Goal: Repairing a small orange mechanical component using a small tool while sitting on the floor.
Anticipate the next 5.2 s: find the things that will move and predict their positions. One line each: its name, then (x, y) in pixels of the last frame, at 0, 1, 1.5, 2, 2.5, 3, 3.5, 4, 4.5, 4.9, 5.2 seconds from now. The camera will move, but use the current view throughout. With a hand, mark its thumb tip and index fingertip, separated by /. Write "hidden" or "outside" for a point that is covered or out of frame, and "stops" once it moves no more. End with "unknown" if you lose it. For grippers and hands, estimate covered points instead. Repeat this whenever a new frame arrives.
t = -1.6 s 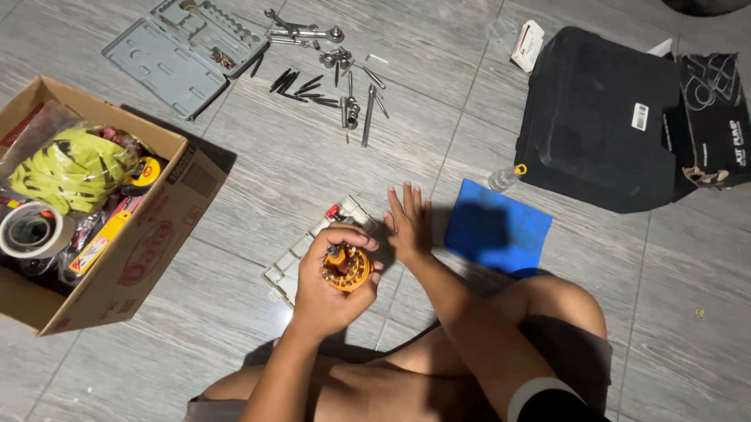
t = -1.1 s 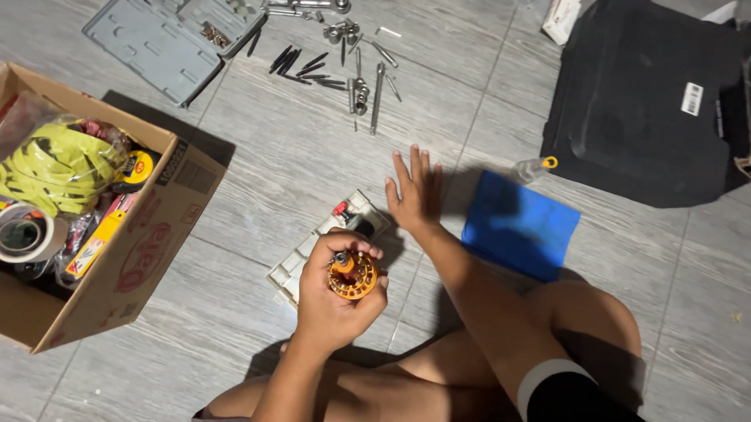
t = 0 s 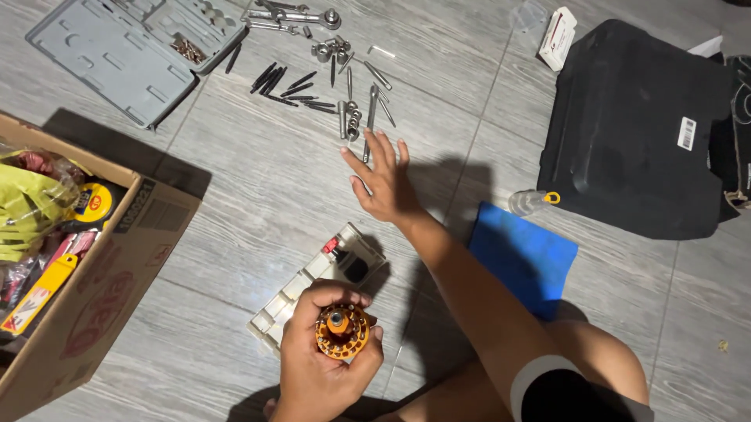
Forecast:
orange screwdriver bit holder: (341, 329) (321, 335) (318, 327) (317, 328) (332, 348) (343, 353) stops
small metal screwdriver bit: hidden hidden hidden (405, 232) (372, 321) (387, 324) (420, 312) (392, 370) (372, 383) hidden hidden
left hand: (377, 331)/(351, 298) (364, 340)/(333, 310) (357, 332)/(326, 306) (368, 329)/(330, 298) (382, 354)/(320, 321) (388, 359)/(335, 310) (384, 357)/(332, 302) stops
right hand: (353, 178)/(344, 150) (393, 251)/(390, 253) (392, 269)/(389, 257) (402, 236)/(403, 221) (388, 310)/(376, 297) (390, 327)/(381, 297) (409, 333)/(399, 311) (410, 364)/(396, 348) (383, 387)/(377, 386) (379, 373)/(381, 360) (365, 395)/(369, 312)

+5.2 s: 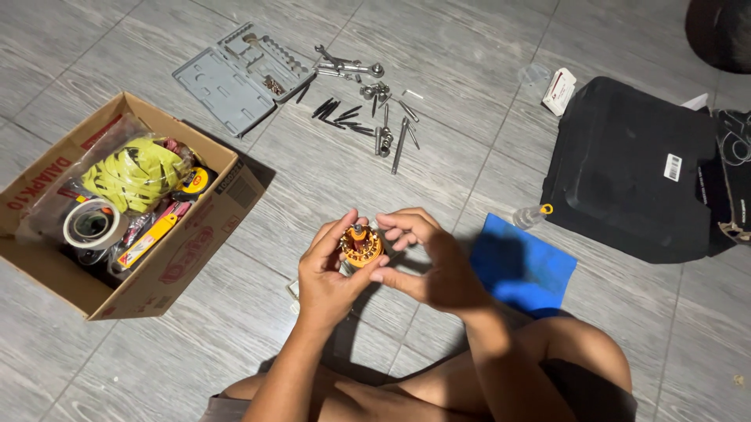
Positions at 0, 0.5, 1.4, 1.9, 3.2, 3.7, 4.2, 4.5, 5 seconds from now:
orange screwdriver bit holder: (360, 245) (347, 242) (292, 242) (297, 237) (298, 237) (322, 229) (362, 242) (386, 258) (394, 267)
clear plastic cover with yellow loop: (530, 216) (530, 216) (530, 216) (530, 216) (530, 216) (528, 217) (448, 201) (432, 228) (418, 253)
left hand: (389, 261)/(355, 211) (370, 247)/(340, 212) (326, 235)/(303, 224) (330, 230)/(307, 219) (333, 233)/(305, 218) (351, 237)/(315, 212) (384, 252)/(359, 213) (406, 273)/(393, 233) (409, 281)/(402, 236)
right hand: (372, 276)/(380, 220) (407, 270)/(410, 222) (407, 305)/(413, 259) (403, 302)/(411, 258) (415, 265)/(432, 237) (524, 218)/(535, 207) (482, 199)/(489, 177) (457, 228)/(466, 194) (431, 251)/(429, 222)

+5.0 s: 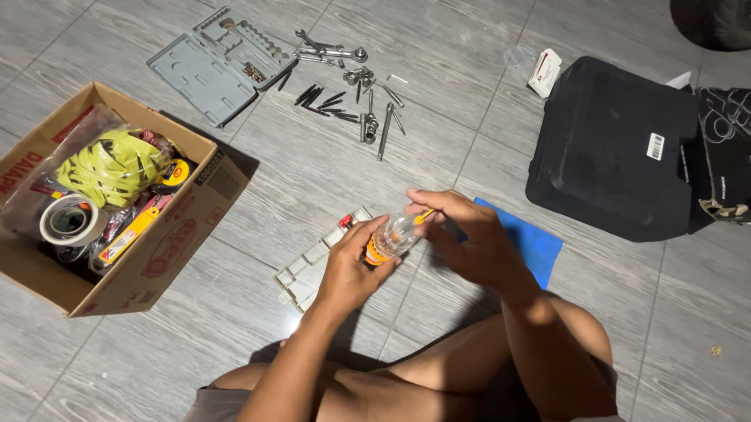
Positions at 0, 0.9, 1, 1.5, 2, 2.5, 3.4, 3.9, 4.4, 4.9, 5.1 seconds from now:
orange screwdriver bit holder: (380, 249) (378, 252) (380, 250) (378, 253) (376, 251) (380, 254) (359, 260) (317, 270) (260, 252) (229, 244) (236, 226)
clear plastic cover with yellow loop: (401, 232) (395, 237) (395, 237) (387, 241) (386, 237) (388, 236) (384, 233) (333, 238) (267, 226) (234, 213) (241, 200)
left hand: (396, 262)/(387, 217) (400, 262)/(387, 218) (402, 258)/(389, 219) (400, 266)/(387, 219) (400, 262)/(383, 217) (403, 267)/(388, 228) (377, 270)/(347, 221) (343, 276)/(288, 225) (282, 256)/(210, 220) (257, 243)/(168, 205) (251, 239)/(163, 198)
right hand: (413, 230)/(411, 200) (394, 250)/(397, 215) (391, 258)/(397, 211) (398, 249)/(399, 223) (396, 252)/(401, 195) (382, 262)/(403, 228) (362, 261)/(386, 197) (320, 254)/(333, 195) (270, 264)/(272, 202) (234, 255)/(233, 156) (256, 237)/(258, 154)

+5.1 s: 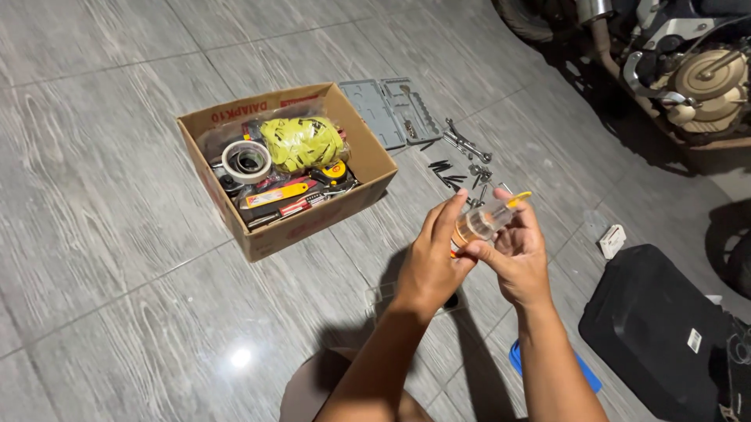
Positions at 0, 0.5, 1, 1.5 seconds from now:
orange screwdriver bit holder: (466, 233) (467, 231) (474, 234) (416, 220)
clear plastic cover with yellow loop: (488, 218) (492, 220) (497, 224) (429, 212)
left hand: (471, 248)/(463, 192) (474, 246)/(463, 191) (480, 244)/(469, 194) (453, 272)/(443, 226)
right hand: (469, 248)/(499, 194) (460, 247)/(494, 190) (459, 251)/(496, 197) (440, 193)/(426, 202)

